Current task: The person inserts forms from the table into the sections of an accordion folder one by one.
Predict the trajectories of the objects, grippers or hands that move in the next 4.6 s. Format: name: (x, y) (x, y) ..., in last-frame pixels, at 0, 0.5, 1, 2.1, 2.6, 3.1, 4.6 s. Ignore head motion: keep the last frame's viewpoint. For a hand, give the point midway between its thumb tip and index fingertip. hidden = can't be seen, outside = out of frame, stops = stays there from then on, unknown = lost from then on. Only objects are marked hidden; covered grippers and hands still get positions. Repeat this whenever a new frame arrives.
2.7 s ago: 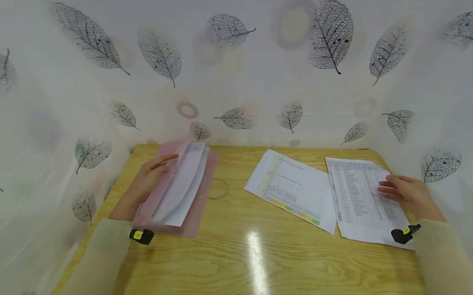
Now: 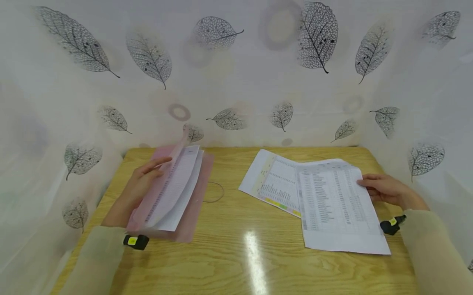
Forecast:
white form with dense gray table: (337, 202) (314, 193) (286, 191) (237, 186) (236, 181) (231, 185) (226, 180)
right hand: (354, 182) (339, 176) (313, 174) (266, 169) (265, 166) (258, 166) (253, 160)

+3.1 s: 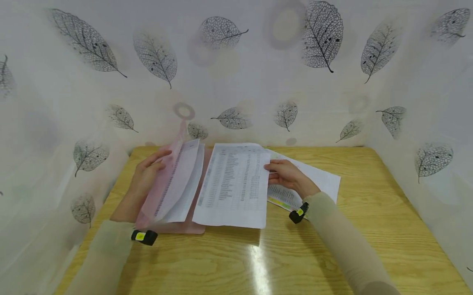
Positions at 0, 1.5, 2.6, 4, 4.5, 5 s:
white form with dense gray table: (234, 184) (229, 179) (210, 183) (201, 186) stops
right hand: (262, 165) (256, 159) (233, 164) (209, 174) stops

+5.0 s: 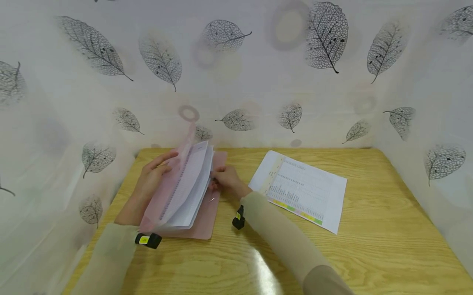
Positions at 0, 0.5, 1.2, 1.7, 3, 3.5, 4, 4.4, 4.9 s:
white form with yellow and green highlights: (301, 188) (301, 188) (301, 188) (301, 188) (301, 188) (292, 185) (290, 186) (289, 187) (287, 188)
right hand: (210, 174) (220, 170) (268, 163) (309, 166) (350, 172) (343, 175) (342, 176) (338, 184) (337, 186)

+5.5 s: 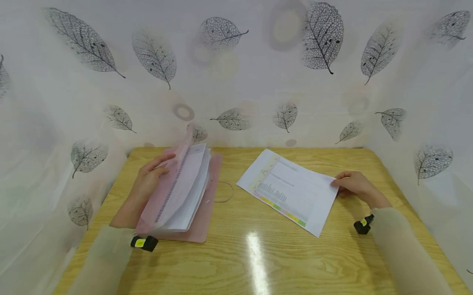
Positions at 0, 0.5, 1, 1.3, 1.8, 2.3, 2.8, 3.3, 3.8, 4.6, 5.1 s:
white form with yellow and green highlights: (288, 188) (284, 188) (288, 191) (289, 194) (291, 197) (285, 195) (269, 184) (253, 180) (242, 182) (245, 177) (244, 175)
right hand: (331, 185) (325, 182) (321, 192) (315, 188) (317, 197) (312, 197) (296, 191) (280, 190) (269, 192) (272, 187) (271, 185)

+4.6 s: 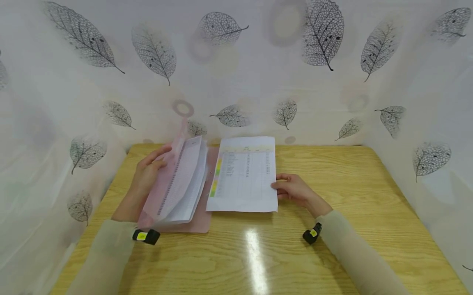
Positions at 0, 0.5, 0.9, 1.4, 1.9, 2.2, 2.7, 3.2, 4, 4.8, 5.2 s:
white form with yellow and green highlights: (245, 174) (243, 172) (245, 172) (240, 177) (238, 179) (234, 182) (225, 185) (219, 184) (213, 186) stops
right hand: (271, 183) (270, 182) (271, 181) (267, 186) (265, 190) (262, 192) (253, 193) (248, 193) (231, 195) (220, 195) (216, 193)

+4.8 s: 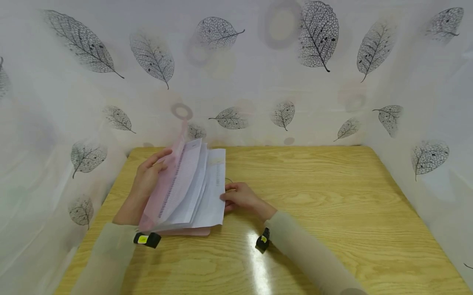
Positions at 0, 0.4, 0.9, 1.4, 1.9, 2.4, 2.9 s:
right hand: (219, 196) (216, 194) (217, 191) (211, 191) (207, 192) (203, 192) unknown

